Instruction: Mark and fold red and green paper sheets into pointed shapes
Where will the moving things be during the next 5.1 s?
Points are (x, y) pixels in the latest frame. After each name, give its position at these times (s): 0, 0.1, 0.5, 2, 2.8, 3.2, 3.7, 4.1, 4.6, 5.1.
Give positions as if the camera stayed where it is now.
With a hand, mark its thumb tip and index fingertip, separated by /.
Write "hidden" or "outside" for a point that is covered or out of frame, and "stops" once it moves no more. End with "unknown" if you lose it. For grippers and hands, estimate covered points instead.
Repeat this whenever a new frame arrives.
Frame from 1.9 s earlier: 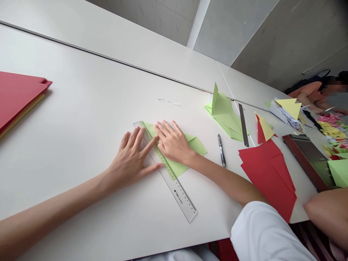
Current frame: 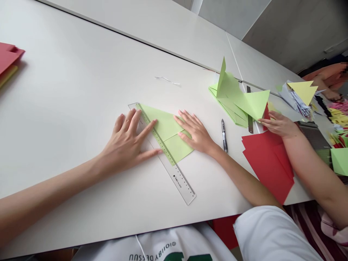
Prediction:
left hand: (162, 151)/(157, 121) (162, 150)/(157, 121) (159, 154)/(154, 122) (158, 156)/(141, 118) (159, 155)/(149, 120) stops
right hand: (179, 132)/(173, 117) (179, 132)/(173, 117) (175, 138)/(169, 119) (179, 123)/(155, 122) (169, 132)/(152, 132) (167, 134)/(152, 135) (165, 139)/(153, 136) (153, 121)/(150, 112) (140, 117)/(135, 108) (141, 118)/(137, 108)

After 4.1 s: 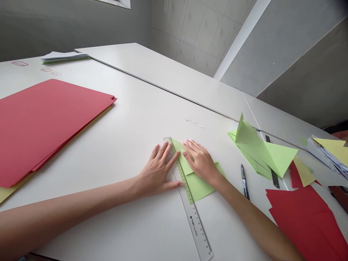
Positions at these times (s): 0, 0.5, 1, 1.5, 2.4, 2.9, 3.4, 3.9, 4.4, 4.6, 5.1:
clear plastic ruler: (188, 199) (188, 199) (188, 199) (188, 199) (188, 199) (188, 192) (149, 187) (161, 190) stops
green paper sheet: (196, 173) (195, 173) (195, 172) (196, 171) (195, 167) (197, 168) (209, 172) (208, 208) (213, 223) (208, 221) (195, 183)
left hand: (184, 186)/(180, 153) (185, 187)/(180, 153) (184, 187)/(179, 153) (184, 184)/(179, 152) (184, 179)/(181, 149) (183, 180)/(181, 148) (167, 150)/(170, 132) (206, 162)/(204, 159) (216, 164)/(205, 170) (213, 159)/(202, 168) (193, 135)/(188, 138)
right hand: (184, 152)/(181, 144) (174, 147)/(171, 138) (174, 148)/(172, 139) (175, 148)/(173, 138) (213, 170)/(214, 157) (208, 159)/(211, 158) (225, 164)/(224, 167) (221, 185)/(221, 191) (214, 177)/(212, 185) (211, 178)/(209, 185) (227, 185)/(226, 194)

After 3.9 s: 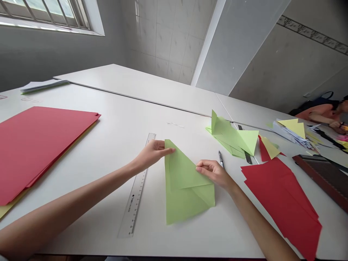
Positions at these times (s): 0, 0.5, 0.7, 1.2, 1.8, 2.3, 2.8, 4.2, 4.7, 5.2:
green paper sheet: (186, 186) (190, 195) (187, 195) (179, 173) (203, 183) (251, 186) (291, 188) stops
green paper sheet: (249, 140) (249, 140) (249, 140) (249, 140) (249, 140) (249, 140) (248, 136) (180, 163) (180, 166) (177, 167)
left hand: (178, 150)/(180, 151) (186, 151)/(181, 159) (184, 148)/(178, 157) (171, 134)/(169, 138) (166, 137)/(165, 140) unknown
right hand: (197, 168)/(199, 175) (188, 162)/(191, 170) (187, 163)/(189, 171) (202, 168)/(204, 176) (233, 180)/(234, 188) unknown

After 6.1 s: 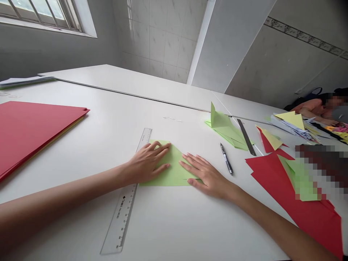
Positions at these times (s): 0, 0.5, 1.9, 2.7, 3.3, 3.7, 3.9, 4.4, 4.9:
clear plastic ruler: (128, 190) (128, 190) (128, 190) (128, 190) (129, 188) (150, 191) (177, 167) (178, 187) (177, 201)
green paper sheet: (169, 165) (172, 166) (176, 158) (171, 166) (174, 173) (174, 173) (174, 173) (177, 179) (175, 186)
left hand: (169, 164)/(172, 151) (173, 163)/(175, 149) (190, 171)/(203, 166) (157, 154)/(156, 139) (117, 205)/(123, 191) (117, 193)/(130, 161) (150, 169)/(155, 150) (162, 186)/(159, 170) (153, 186)/(153, 182)
right hand: (187, 181)/(179, 161) (207, 182)/(195, 168) (213, 192)/(206, 169) (213, 192)/(206, 170) outside/(117, 246) outside (207, 255)/(185, 229) (206, 243)/(193, 224) (182, 214)/(170, 188)

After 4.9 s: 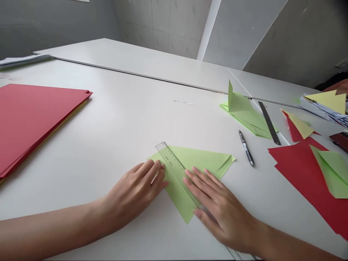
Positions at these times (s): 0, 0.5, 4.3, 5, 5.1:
left hand: (166, 177)/(165, 172) (167, 172)/(169, 154) (149, 170)/(183, 160) (152, 174)/(183, 159) (152, 173)/(183, 158)
right hand: (196, 205)/(183, 179) (202, 207)/(188, 186) (213, 209)/(199, 187) (214, 207)/(197, 190) (213, 209)/(197, 190)

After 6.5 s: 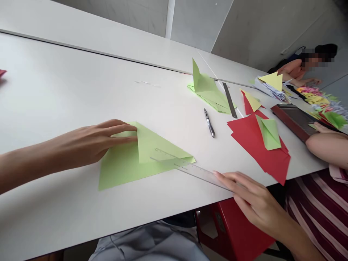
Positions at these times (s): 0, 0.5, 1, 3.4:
clear plastic ruler: (191, 170) (190, 168) (195, 169) (175, 142)
right hand: (236, 191)/(214, 176) (217, 179)/(206, 166) (223, 180)/(211, 167) (192, 167)/(183, 145)

